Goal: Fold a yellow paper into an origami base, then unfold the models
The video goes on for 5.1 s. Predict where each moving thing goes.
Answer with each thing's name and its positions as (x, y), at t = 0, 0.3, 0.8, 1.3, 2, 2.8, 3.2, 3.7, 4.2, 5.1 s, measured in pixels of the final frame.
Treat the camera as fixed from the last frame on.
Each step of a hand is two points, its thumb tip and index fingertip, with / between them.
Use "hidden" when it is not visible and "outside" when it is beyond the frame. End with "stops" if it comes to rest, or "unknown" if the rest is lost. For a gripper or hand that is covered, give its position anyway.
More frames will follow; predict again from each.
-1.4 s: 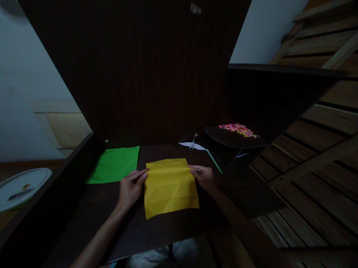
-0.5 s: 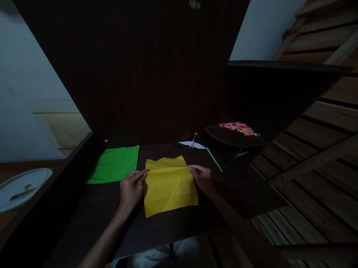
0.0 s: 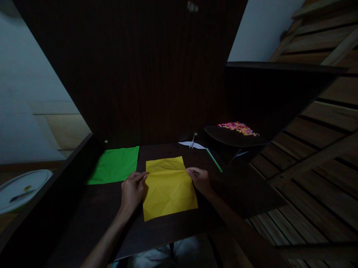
yellow paper sheet: (169, 187) (168, 185) (168, 185) (168, 186) (168, 185) (169, 187) (169, 185) (167, 184) (165, 183) (160, 182)
green paper sheet: (116, 165) (116, 165) (116, 165) (116, 165) (116, 165) (116, 165) (115, 164) (114, 169) (115, 167) (126, 140)
left hand: (145, 176)/(150, 174) (147, 178)/(148, 171) (165, 187)/(167, 174) (165, 187)/(166, 175) (162, 181)/(165, 176) (155, 181)/(159, 180) (138, 175)/(133, 164) (132, 181)/(129, 176) (129, 183)/(129, 174) (105, 143)/(106, 143)
right hand: (188, 170)/(185, 171) (187, 174)/(184, 170) (173, 188)/(170, 172) (173, 188)/(170, 174) (174, 180)/(172, 176) (181, 178)/(179, 177) (179, 184)/(176, 171) (170, 195)/(167, 173) unknown

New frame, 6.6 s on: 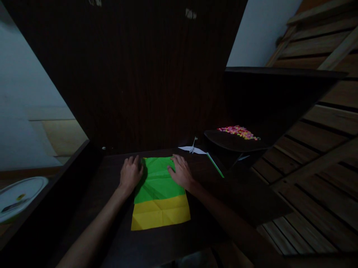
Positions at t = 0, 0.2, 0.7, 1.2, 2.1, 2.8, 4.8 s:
yellow paper sheet: (161, 206) (162, 206) (161, 206) (162, 206) (164, 207) (162, 205) (113, 196)
green paper sheet: (158, 179) (159, 179) (160, 180) (160, 179) (159, 178) (156, 177) (115, 171)
left hand: (143, 164)/(142, 158) (154, 167)/(154, 161) (159, 173)/(155, 163) (158, 177)/(159, 169) (166, 201)/(159, 183) (163, 198)/(159, 180) (108, 191)/(112, 182)
right hand: (169, 166)/(169, 160) (159, 169)/(161, 161) (161, 174)/(167, 162) (167, 183)/(165, 169) (161, 180)/(163, 168) (159, 179)/(160, 168) (134, 216)/(128, 201)

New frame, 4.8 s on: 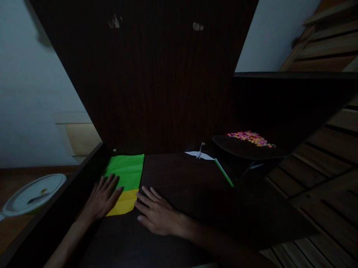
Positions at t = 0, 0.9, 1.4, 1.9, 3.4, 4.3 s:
white origami crane: (200, 155) (198, 154) (184, 163) (175, 173) (172, 177) (175, 178)
left hand: (117, 192)/(120, 182) (153, 185)/(155, 174) (170, 183)/(171, 172) (169, 175)/(166, 166) (170, 177)/(166, 174) (167, 177)/(164, 172)
right hand: (139, 218)/(134, 202) (199, 159)/(198, 151) (186, 167)/(184, 162) (183, 170)/(183, 165) (178, 178)/(178, 179) (182, 174)/(182, 174)

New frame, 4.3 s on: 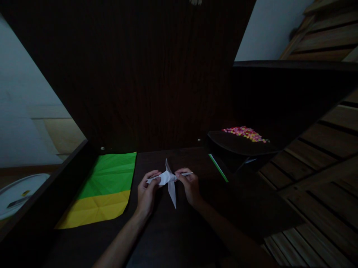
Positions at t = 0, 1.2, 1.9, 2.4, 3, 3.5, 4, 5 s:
left hand: (160, 178)/(157, 172) (159, 176)/(156, 171) (169, 183)/(165, 172) (168, 184)/(169, 176) (169, 183)/(169, 176) (167, 183)/(165, 176) (160, 180)/(158, 172) (167, 184)/(163, 171)
right hand: (177, 174)/(177, 174) (181, 168)/(181, 168) (178, 174)/(176, 171) (174, 181)/(169, 176) (178, 175)/(176, 170) (180, 172)/(180, 167) (175, 176)/(178, 174) (175, 179)/(175, 181)

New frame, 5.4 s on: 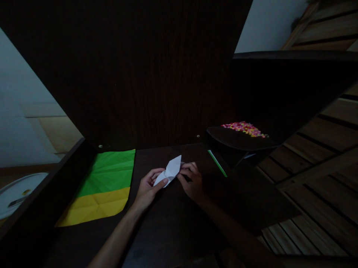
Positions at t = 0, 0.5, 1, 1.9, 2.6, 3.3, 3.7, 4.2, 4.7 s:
white origami crane: (169, 172) (169, 168) (165, 168) (168, 170) (173, 174) (169, 178) (169, 182) stops
right hand: (179, 173)/(177, 176) (175, 182)/(169, 172) (171, 189)/(165, 171) (176, 173)/(175, 167) (176, 173)/(176, 171) (173, 172)/(175, 172) (173, 175)/(172, 170) (170, 179)/(175, 166) (170, 178)/(175, 168)

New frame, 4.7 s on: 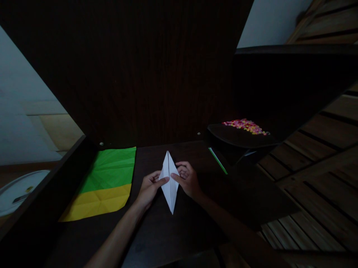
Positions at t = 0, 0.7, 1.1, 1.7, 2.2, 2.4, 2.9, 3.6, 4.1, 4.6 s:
white origami crane: (169, 182) (169, 182) (170, 184) (169, 183) (169, 188) (169, 191) (168, 194) (170, 190) (171, 189) (168, 192)
left hand: (170, 178)/(169, 173) (171, 178)/(171, 174) (172, 179)/(171, 176) (170, 178)/(169, 173) (171, 183)/(171, 176) (171, 186)/(172, 180) (170, 189)/(172, 182) (174, 186)/(173, 180) (172, 182)/(171, 180) (172, 184)/(172, 177)
right hand: (172, 175)/(176, 165) (170, 176)/(174, 167) (170, 174)/(170, 171) (170, 177)/(170, 174) (171, 182)/(171, 177) (171, 186)/(168, 177) (172, 187)/(168, 178) (173, 177)/(171, 175) (171, 174)/(176, 177) (168, 178)/(172, 178)

